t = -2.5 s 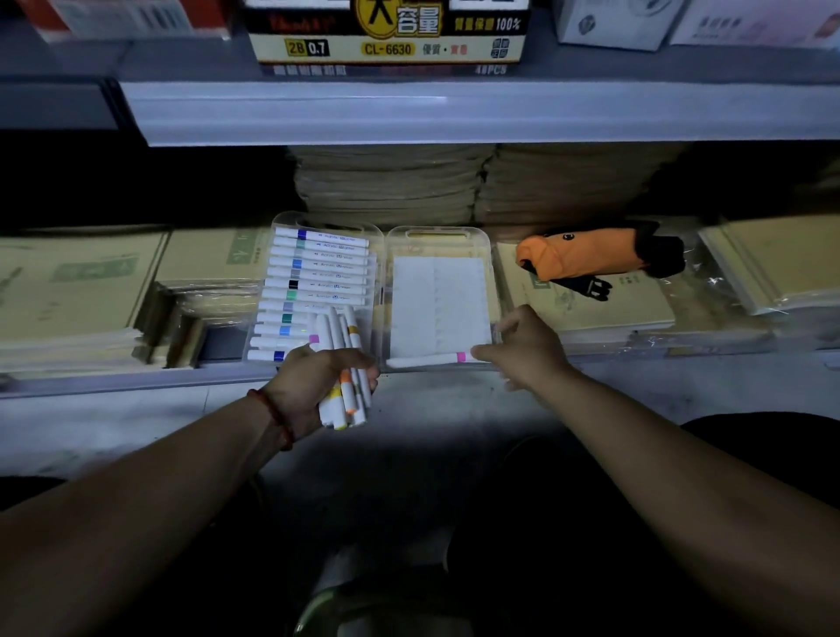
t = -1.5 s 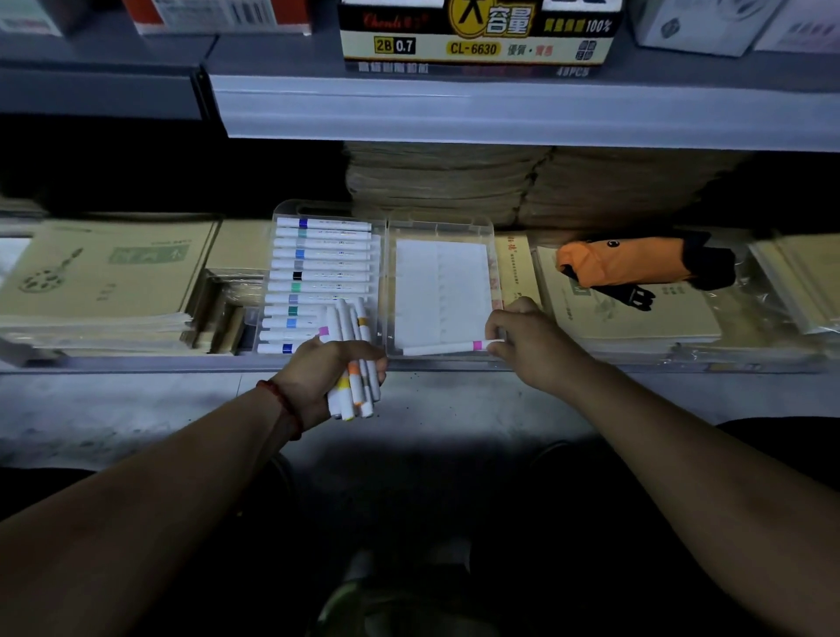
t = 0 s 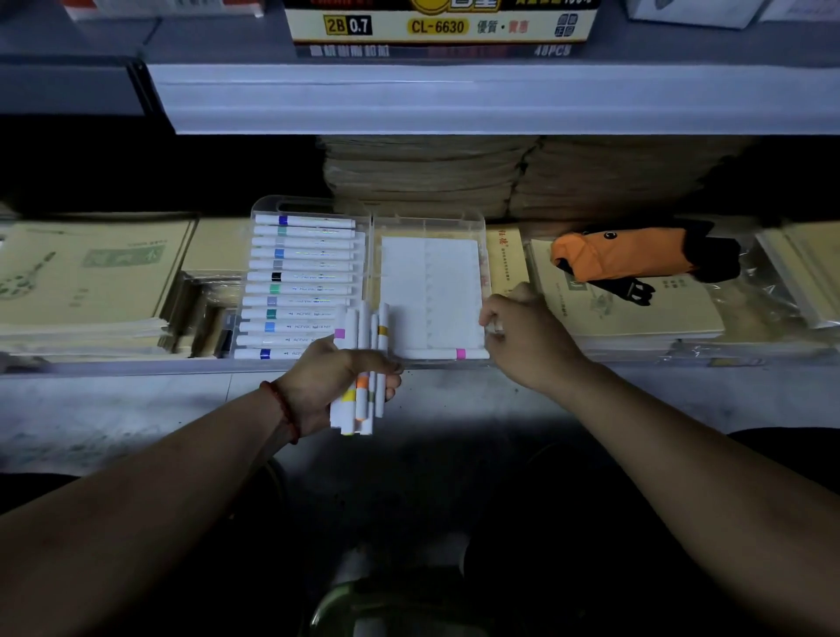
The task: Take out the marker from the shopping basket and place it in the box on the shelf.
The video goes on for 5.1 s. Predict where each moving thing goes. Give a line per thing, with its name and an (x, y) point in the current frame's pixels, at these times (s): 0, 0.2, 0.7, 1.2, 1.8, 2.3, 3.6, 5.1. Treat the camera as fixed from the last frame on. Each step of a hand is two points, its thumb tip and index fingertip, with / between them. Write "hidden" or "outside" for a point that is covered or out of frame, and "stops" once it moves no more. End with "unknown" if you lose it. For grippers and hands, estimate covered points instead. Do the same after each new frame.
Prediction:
bunch of white markers: (360, 369) (362, 365) (343, 367) (341, 372) (346, 366) (352, 368) stops
white marker with magenta band: (438, 353) (436, 354) (427, 355) (415, 357) stops
white marker with ochre band: (382, 360) (384, 355) (405, 324) (429, 340) (424, 339) hidden (432, 341) (432, 341)
white marker with gray-green band: hidden (374, 368) hidden hidden hidden (358, 372) (430, 328) (424, 330)
left hand: (394, 372)/(398, 366) (394, 356)/(400, 358) (379, 362)/(379, 364) (375, 366)/(381, 363) (379, 360)/(378, 355) (389, 352)/(391, 364) (387, 364)/(393, 365) (389, 366)/(398, 367)
right hand: (485, 335)/(482, 327) (401, 363)/(413, 358) (419, 352)/(418, 348) (465, 341)/(451, 332) (464, 378)/(427, 323) (359, 376)/(386, 368) (468, 356)/(453, 310) (369, 395)/(386, 358)

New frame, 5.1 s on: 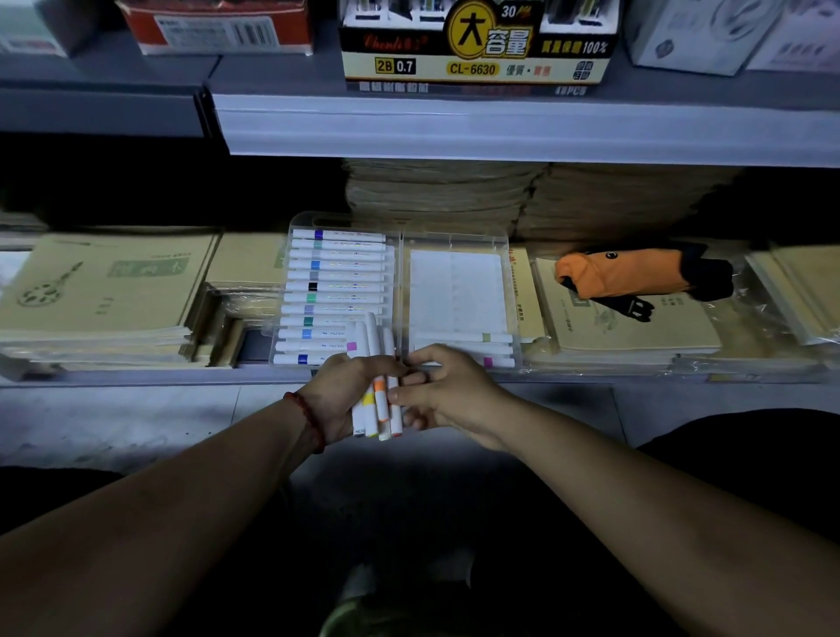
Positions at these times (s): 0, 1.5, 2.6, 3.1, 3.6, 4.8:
white marker with red-orange band: (392, 381) (452, 324) (457, 319) stops
white marker with pale yellow band: hidden hidden (417, 378) (456, 314) (451, 315) (475, 323)
right hand: (390, 401)/(404, 366) (472, 354)/(462, 312) (423, 397)/(415, 378) (496, 326)/(469, 289) (482, 350)/(463, 298) (429, 334)/(418, 347)

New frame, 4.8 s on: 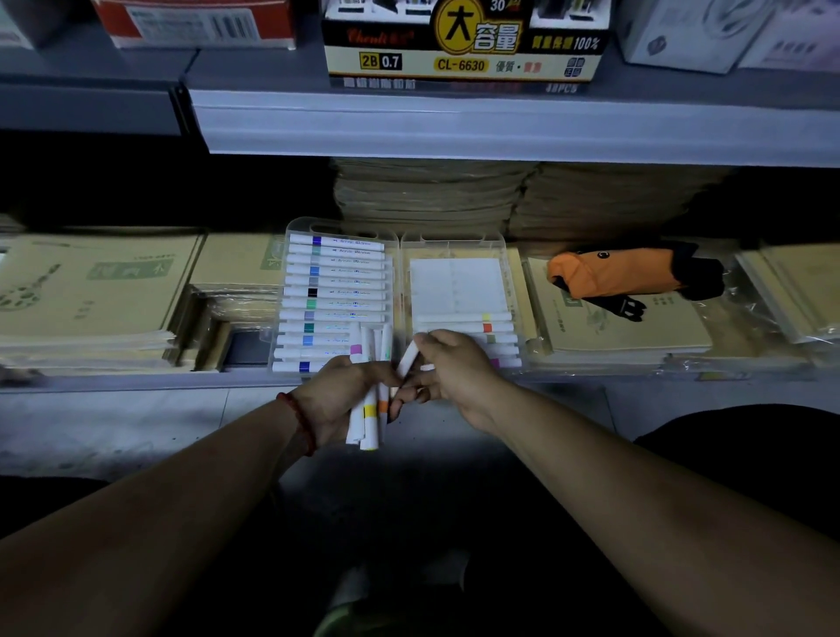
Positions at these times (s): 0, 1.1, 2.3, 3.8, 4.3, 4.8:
clear plastic marker case: (396, 299) (400, 306) (404, 302) (410, 331) (419, 321) (419, 321)
bunch of white markers: (369, 387) (360, 395) (364, 394) (355, 426) (363, 411) (363, 411)
white marker with red band: (406, 364) (462, 315) (460, 342) stops
white marker with orange band: (385, 381) hidden (381, 390) (458, 339) (463, 325) (472, 327)
left hand: (400, 388)/(413, 382) (394, 395)/(405, 374) (407, 380)/(414, 376) (397, 403)/(398, 404) (405, 388)/(406, 386) (403, 389)/(404, 389)
right hand: (420, 337)/(409, 350) (465, 341)/(440, 302) (387, 361)/(386, 362) (488, 355)/(468, 339) (496, 346)/(473, 312) (507, 337)/(484, 318)

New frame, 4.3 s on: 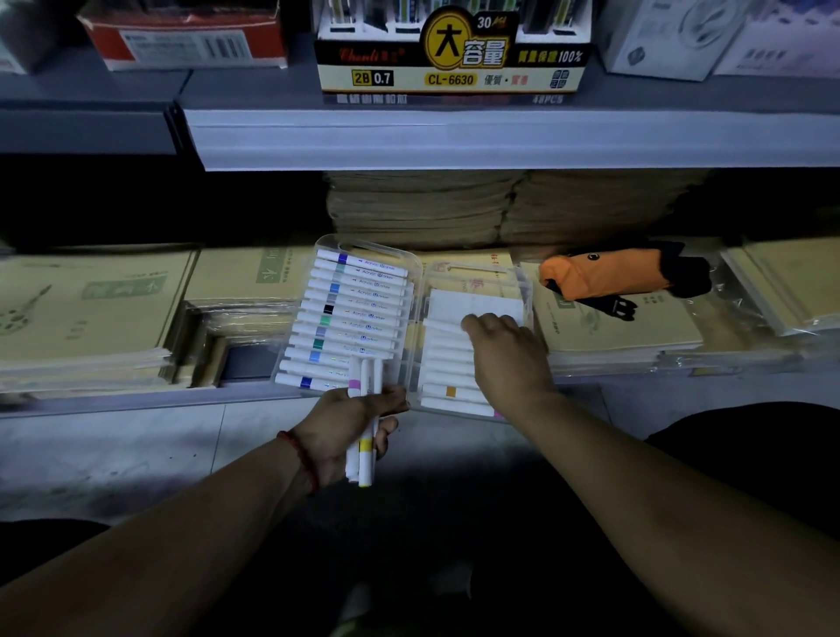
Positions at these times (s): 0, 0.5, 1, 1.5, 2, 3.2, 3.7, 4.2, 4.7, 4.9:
clear plastic marker case: (416, 328) (416, 329) (415, 328) (406, 316) (405, 312) (411, 333) stops
bunch of white markers: (364, 420) (364, 421) (364, 419) (361, 411) (366, 409) (356, 440) (355, 440) (356, 439) (356, 435) (355, 427)
white marker with orange band: (462, 331) (470, 333) (467, 332) (465, 314) (454, 324) stops
white marker with light pink band: hidden hidden hidden hidden (377, 401) (473, 326) stops
left hand: (405, 396)/(406, 394) (403, 397)/(404, 397) (406, 394)/(406, 396) (400, 385)/(406, 381) (392, 402)/(399, 389) (377, 439)/(401, 411) (376, 439)/(401, 411) (378, 437)/(402, 408) (378, 431)/(403, 407) (378, 423)/(400, 399)
right hand: (493, 350)/(469, 318) (504, 341)/(480, 322) (439, 372)/(474, 321) (428, 348)/(436, 316) (375, 374)/(376, 373) (489, 336)/(467, 315) (494, 334)/(469, 318) (482, 334)/(460, 315) (459, 354)/(461, 316) (459, 350)/(468, 315)

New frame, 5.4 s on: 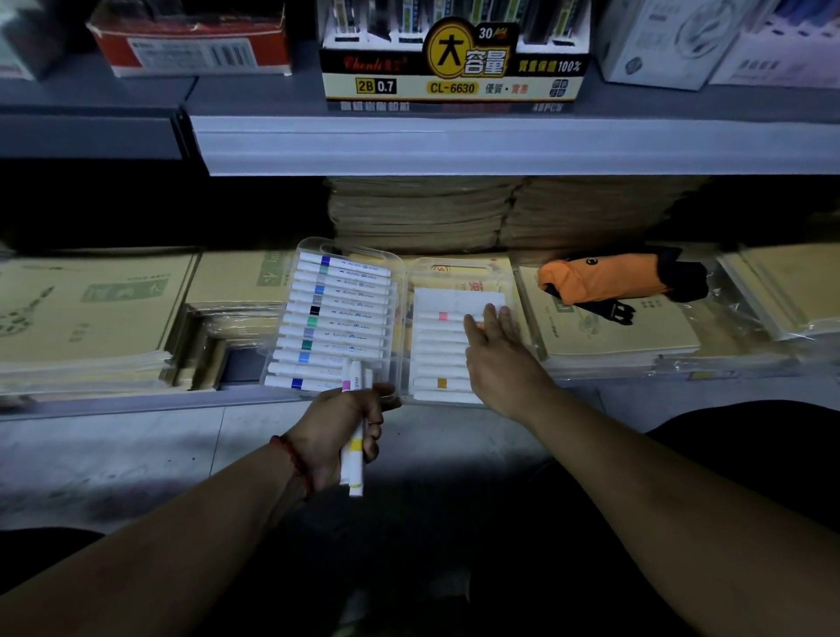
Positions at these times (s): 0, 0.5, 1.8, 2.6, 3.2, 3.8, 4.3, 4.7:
clear plastic marker case: (400, 324) (403, 323) (404, 323) (413, 312) (413, 312) (411, 318) (408, 325) (405, 339)
bunch of white markers: (354, 427) (357, 425) (358, 425) (379, 409) (367, 412) (379, 338) (409, 360) (404, 379)
white marker with yellow band: hidden hidden hidden (393, 405) (431, 341) (452, 318) (467, 299) (460, 311)
left hand: (376, 423)/(397, 398) (379, 421)/(399, 395) (378, 422)/(399, 397) (411, 375)/(428, 385) (396, 378)/(409, 385) (397, 327)/(390, 338) (395, 367)/(422, 320) (388, 385)/(420, 336)
right hand: (475, 358)/(478, 313) (501, 329)/(510, 312) (501, 343)/(506, 311) (391, 426)/(396, 405) (452, 362)/(446, 353) (478, 339)/(466, 328) (493, 301)/(481, 295) (500, 328)/(472, 307)

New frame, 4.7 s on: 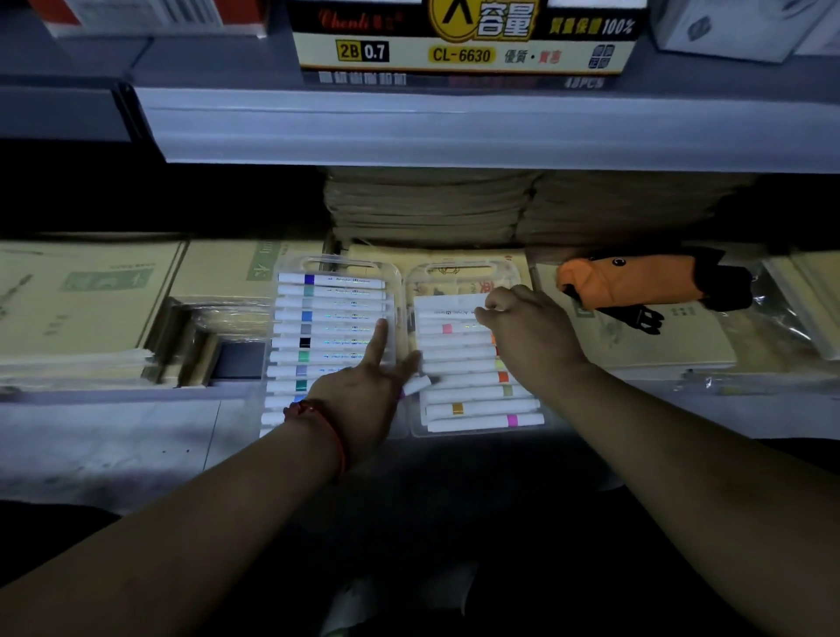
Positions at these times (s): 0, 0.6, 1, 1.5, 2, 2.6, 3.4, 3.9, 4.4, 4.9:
bunch of white markers: (402, 390) (396, 380) (376, 332) (373, 339) (360, 372) (370, 339) hidden hidden hidden hidden
white marker with brown band: hidden hidden hidden (412, 311) (460, 300) stops
white marker with golden yellow band: hidden hidden hidden (382, 343) (386, 343) (392, 343) (463, 288) (462, 292) (469, 289) (469, 289)
white marker with purple band: hidden hidden hidden hidden hidden hidden (381, 328) (389, 323) (431, 326) (470, 278)
left hand: (384, 396)/(421, 343) (385, 385)/(419, 337) (401, 318)/(407, 339) (391, 298)/(417, 311) (389, 341)/(401, 340) (389, 297)/(416, 311) (380, 340)/(385, 346) (388, 332)/(392, 351) (404, 334)/(418, 318) (402, 359)/(394, 307)
right hand: (511, 336)/(481, 310) (453, 352)/(468, 306) (426, 340)/(429, 317) (421, 330)/(417, 322) (491, 318)/(478, 280) (385, 339)/(396, 339) (504, 296)/(475, 275) (483, 325)/(473, 278) (447, 324)/(435, 320) (514, 285)/(497, 279)

